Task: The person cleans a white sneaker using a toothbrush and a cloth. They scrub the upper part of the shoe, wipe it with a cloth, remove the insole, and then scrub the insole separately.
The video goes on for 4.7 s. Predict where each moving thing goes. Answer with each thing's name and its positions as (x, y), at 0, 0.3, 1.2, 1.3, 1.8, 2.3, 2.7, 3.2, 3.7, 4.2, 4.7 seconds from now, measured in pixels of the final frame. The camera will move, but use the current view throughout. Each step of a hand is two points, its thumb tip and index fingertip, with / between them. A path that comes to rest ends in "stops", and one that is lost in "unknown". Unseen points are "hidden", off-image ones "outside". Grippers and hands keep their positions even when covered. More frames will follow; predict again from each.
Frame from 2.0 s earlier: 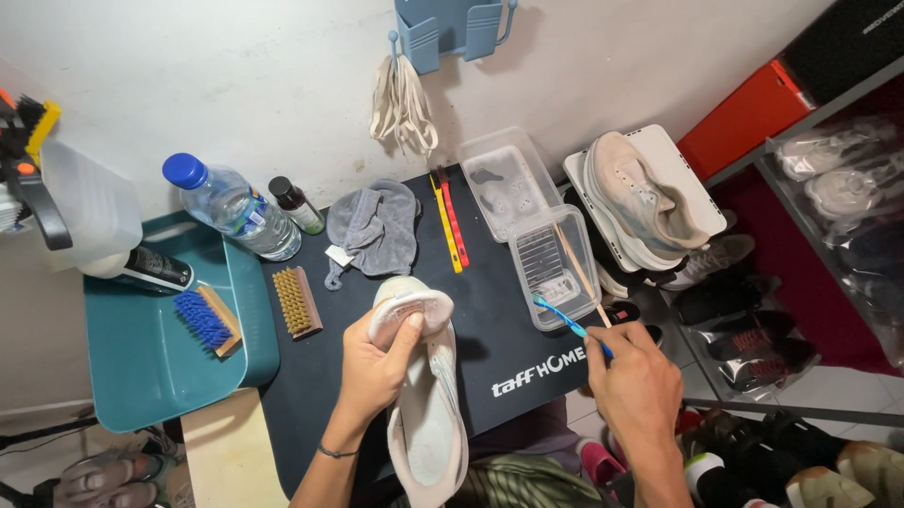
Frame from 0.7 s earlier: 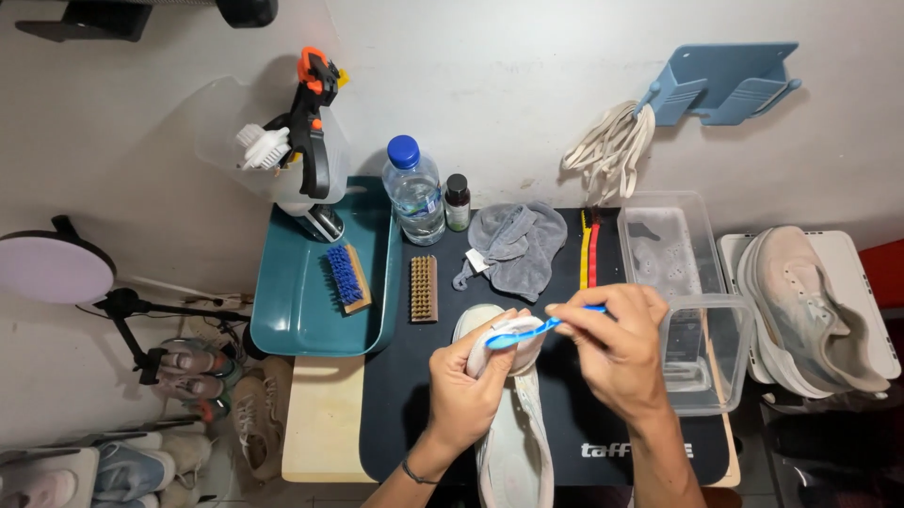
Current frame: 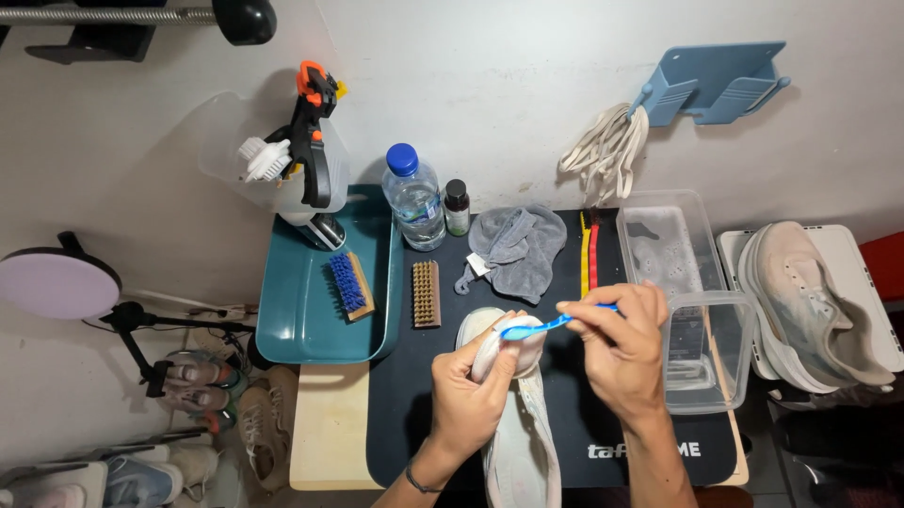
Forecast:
blue toothbrush: (559, 322) (542, 330) (536, 352) (552, 337) (549, 346) (529, 361) (526, 360) (543, 346) (546, 347) (522, 360) (539, 337)
left hand: (519, 343)/(522, 315) (515, 342)/(512, 309) (509, 346)/(506, 312) (507, 340)/(508, 316) (506, 341)/(502, 315) (503, 361)/(501, 313) (503, 361)/(500, 311) (499, 357)/(503, 311) (500, 356)/(515, 319) (499, 358)/(504, 314) (492, 356)/(514, 323)
right hand: (569, 313)/(558, 310) (559, 324)/(543, 321) (546, 351)/(537, 344) (556, 340)/(552, 333) (553, 351)/(547, 342) (535, 365)/(529, 353) (528, 364)/(524, 359) (547, 351)/(546, 349) (551, 353)/(550, 351) (538, 361)/(528, 356) (548, 342)/(544, 336)

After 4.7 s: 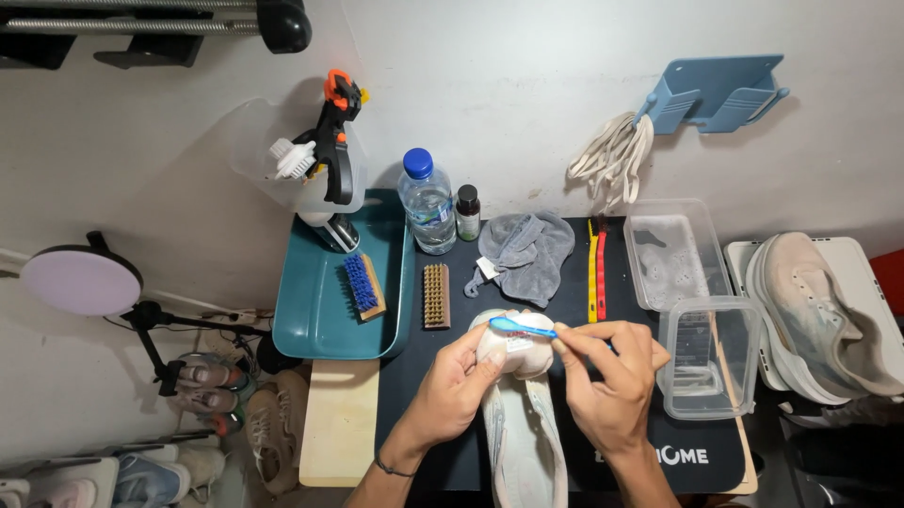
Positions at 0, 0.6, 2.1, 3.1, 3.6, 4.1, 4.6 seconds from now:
white sneaker: (517, 411) (519, 412) (533, 416) (537, 415) (542, 425) (548, 432) (541, 427)
blue toothbrush: (549, 334) (549, 338) (569, 365) (628, 345) (724, 413) (712, 419) (611, 367)
left hand: (505, 349)/(525, 319) (507, 352)/(525, 324) (532, 359)/(547, 335) (537, 354)/(545, 333) (544, 353)/(543, 340) (544, 352)/(546, 341) (541, 354)/(547, 330)
right hand: (558, 339)/(555, 333) (561, 343)/(556, 334) (579, 367)/(576, 361) (639, 363)/(645, 352) (735, 439)/(734, 422) (727, 442)/(725, 429) (627, 386)/(627, 369)

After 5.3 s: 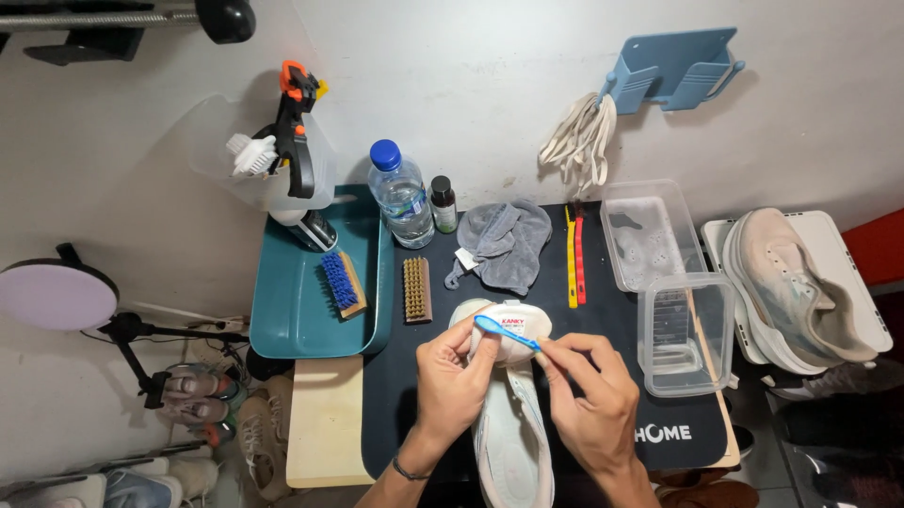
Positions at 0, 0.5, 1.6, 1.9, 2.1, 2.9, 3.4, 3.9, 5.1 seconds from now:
blue toothbrush: (530, 343) (533, 343) (537, 336) (524, 352) (516, 355) (538, 344) (529, 343) (521, 348) (551, 340)
left hand: (498, 329)/(504, 307) (499, 333)/(495, 304) (494, 337)/(495, 311) (495, 342)/(489, 308) (490, 342)/(487, 312) (497, 333)/(483, 309) (490, 334)/(479, 297) (486, 335)/(476, 301) (492, 327)/(472, 304)
right hand: (544, 354)/(541, 341) (549, 352)/(545, 341) (553, 347)/(546, 334) (542, 360)/(533, 349) (537, 366)/(525, 351) (549, 359)/(546, 349) (538, 360)/(538, 349) (530, 361)/(527, 354) (561, 351)/(558, 344)

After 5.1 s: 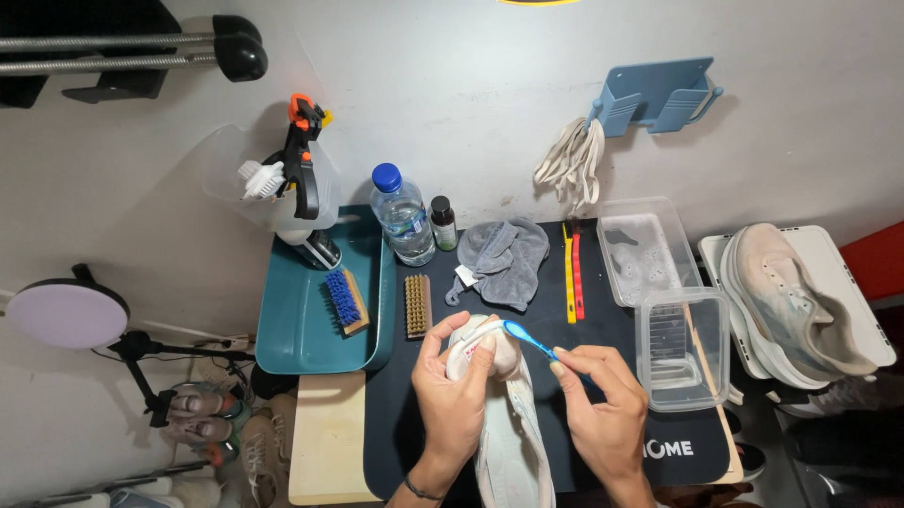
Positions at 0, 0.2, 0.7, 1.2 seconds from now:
blue toothbrush: (548, 353) (536, 350) (554, 343) (556, 336)
right hand: (558, 364)/(555, 357) (548, 357)/(543, 347) (567, 349)/(559, 340) (567, 341)/(560, 332)

